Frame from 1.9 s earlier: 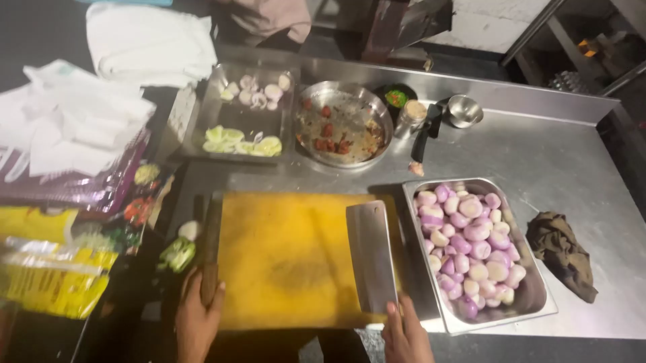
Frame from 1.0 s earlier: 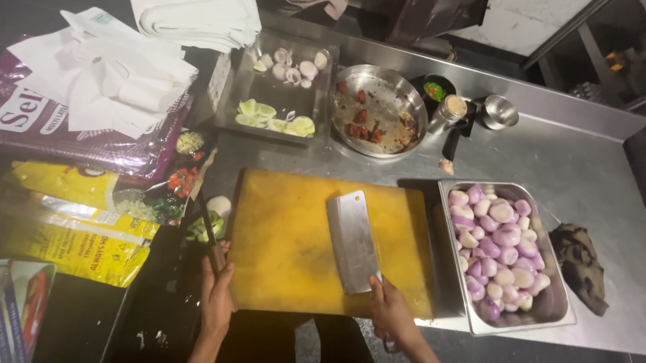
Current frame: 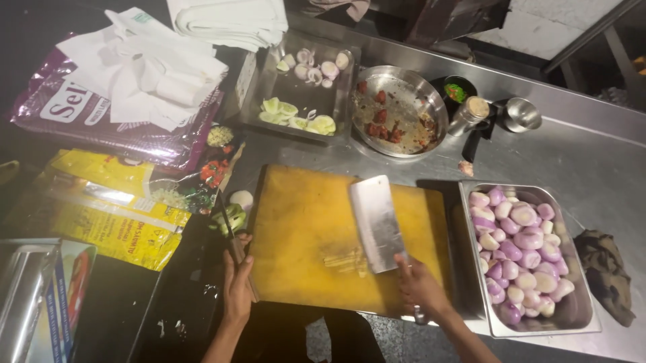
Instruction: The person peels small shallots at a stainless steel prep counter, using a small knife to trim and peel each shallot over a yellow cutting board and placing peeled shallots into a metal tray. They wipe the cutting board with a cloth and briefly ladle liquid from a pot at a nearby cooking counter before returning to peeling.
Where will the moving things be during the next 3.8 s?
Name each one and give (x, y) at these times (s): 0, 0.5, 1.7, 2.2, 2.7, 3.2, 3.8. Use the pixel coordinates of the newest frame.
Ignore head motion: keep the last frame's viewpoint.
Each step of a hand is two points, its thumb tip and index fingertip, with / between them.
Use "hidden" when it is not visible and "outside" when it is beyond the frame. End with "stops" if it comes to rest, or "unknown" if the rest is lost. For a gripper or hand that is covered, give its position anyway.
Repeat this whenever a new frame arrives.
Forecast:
steel cleaver: (380, 228) (375, 214) (433, 279) (423, 300) (407, 296) (391, 314) (392, 262)
thin knife with wooden handle: (233, 240) (236, 245) (239, 244) (242, 242) stops
left hand: (248, 258)/(243, 237) (249, 258)/(244, 238) (254, 257)/(251, 237) (257, 256)/(253, 235) stops
right hand: (401, 265)/(392, 274) (398, 244)/(398, 263) (454, 331)/(451, 332) (445, 356)/(443, 340) (425, 341)/(430, 338) (418, 359)/(423, 350) (412, 297)/(411, 299)

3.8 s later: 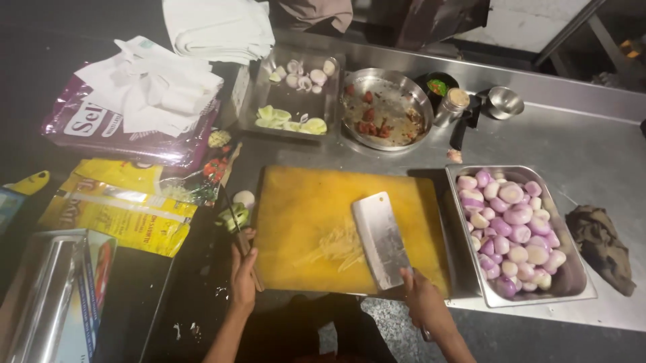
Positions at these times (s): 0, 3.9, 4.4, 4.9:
steel cleaver: (383, 244) (614, 307) (562, 202) (562, 202)
dark olive cloth: (601, 245) (601, 245) (586, 225) (610, 177)
right hand: (404, 274)/(405, 277) (623, 339)/(610, 361) (601, 249)/(604, 241) (613, 189)/(612, 184)

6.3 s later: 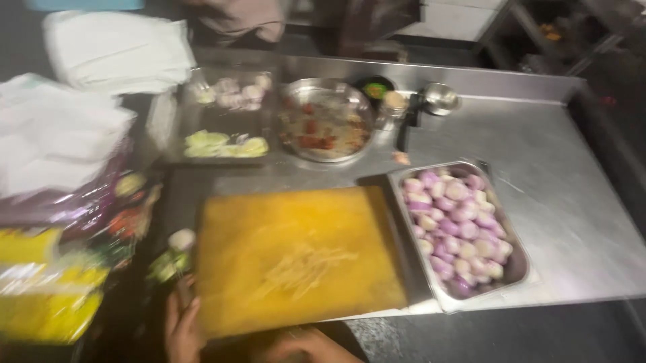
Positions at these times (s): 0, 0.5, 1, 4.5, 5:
thin knife with wooden handle: (182, 282) (319, 280) (440, 277) (544, 259) (513, 309)
dark olive cloth: hidden (578, 231) (541, 246) stops
right hand: (296, 359)/(283, 349) (589, 231)/(608, 217) (423, 312)/(424, 295) (552, 274)/(526, 280) (512, 335)/(490, 343)

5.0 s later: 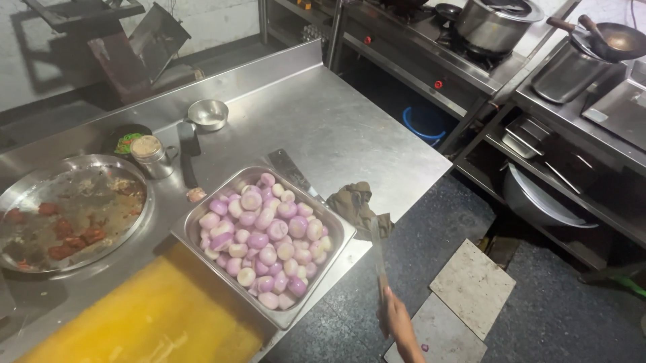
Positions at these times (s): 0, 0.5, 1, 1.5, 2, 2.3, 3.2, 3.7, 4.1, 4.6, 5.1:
thin knife with wooden handle: (381, 267) (368, 318) outside outside outside outside outside outside outside outside outside
right hand: (389, 291)/(379, 308) outside/(350, 345) outside outside outside outside outside outside outside outside outside

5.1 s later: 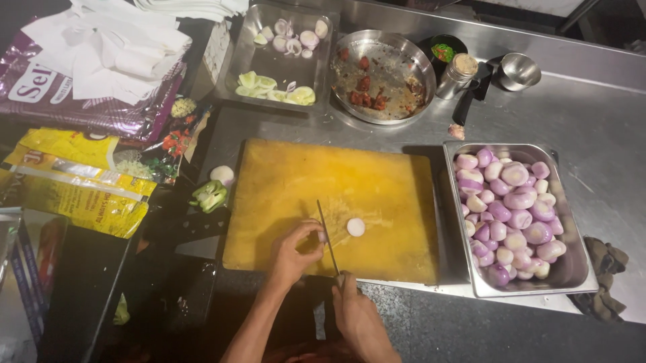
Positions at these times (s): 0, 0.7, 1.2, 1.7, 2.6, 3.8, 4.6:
thin knife with wooden handle: (331, 250) (348, 265) (339, 265) (336, 256) (345, 278) (396, 260) (401, 246)
small peeled shallot: (321, 236) (323, 234) (323, 233) (323, 232) (325, 228) hidden (353, 222)
round shallot slice: (355, 227) (355, 227) (355, 227) (355, 227) (355, 227) (384, 222) (379, 252)
left hand: (322, 245)/(321, 226) (325, 244)/(323, 226) (323, 244)/(320, 224) (322, 241)/(322, 223) (328, 237)/(322, 218) (358, 242)/(382, 214) (362, 232)/(364, 221)
right hand: (336, 290)/(345, 282) (355, 309)/(361, 293) (349, 310)/(358, 290) (342, 298)/(351, 283) (358, 325)/(367, 309) (395, 299)/(406, 280) (388, 285)/(406, 267)

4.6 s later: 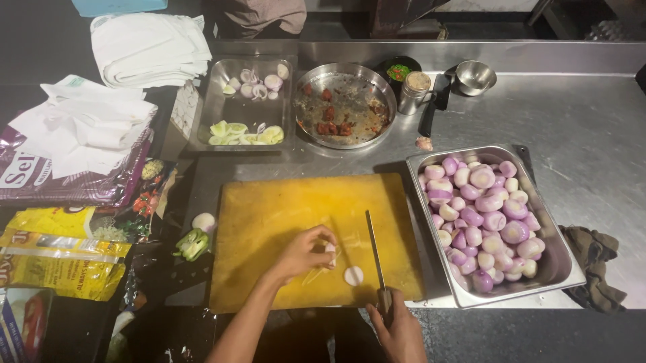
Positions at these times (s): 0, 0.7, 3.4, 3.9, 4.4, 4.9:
thin knife with wooden handle: (378, 265) (350, 234) (371, 236) (372, 244) hidden hidden
dark olive cloth: (591, 265) (591, 265) (591, 265) (591, 265) (591, 265) (577, 286)
metal tray of peeled shallots: (490, 223) (490, 223) (490, 223) (474, 228) (491, 229) (489, 210)
small peeled shallot: (329, 249) (298, 264) (268, 120) stops
round shallot slice: (353, 275) (348, 268) (259, 114) stops
round shallot slice: (330, 258) (300, 266) hidden hidden hidden hidden
left hand: (334, 259)/(335, 247) (288, 249)/(307, 245) (383, 282)/(367, 272) (392, 305)/(379, 290) (416, 244)/(408, 244) (463, 307)/(439, 292)
right hand: (370, 307)/(388, 285) (342, 278)/(358, 257) unknown

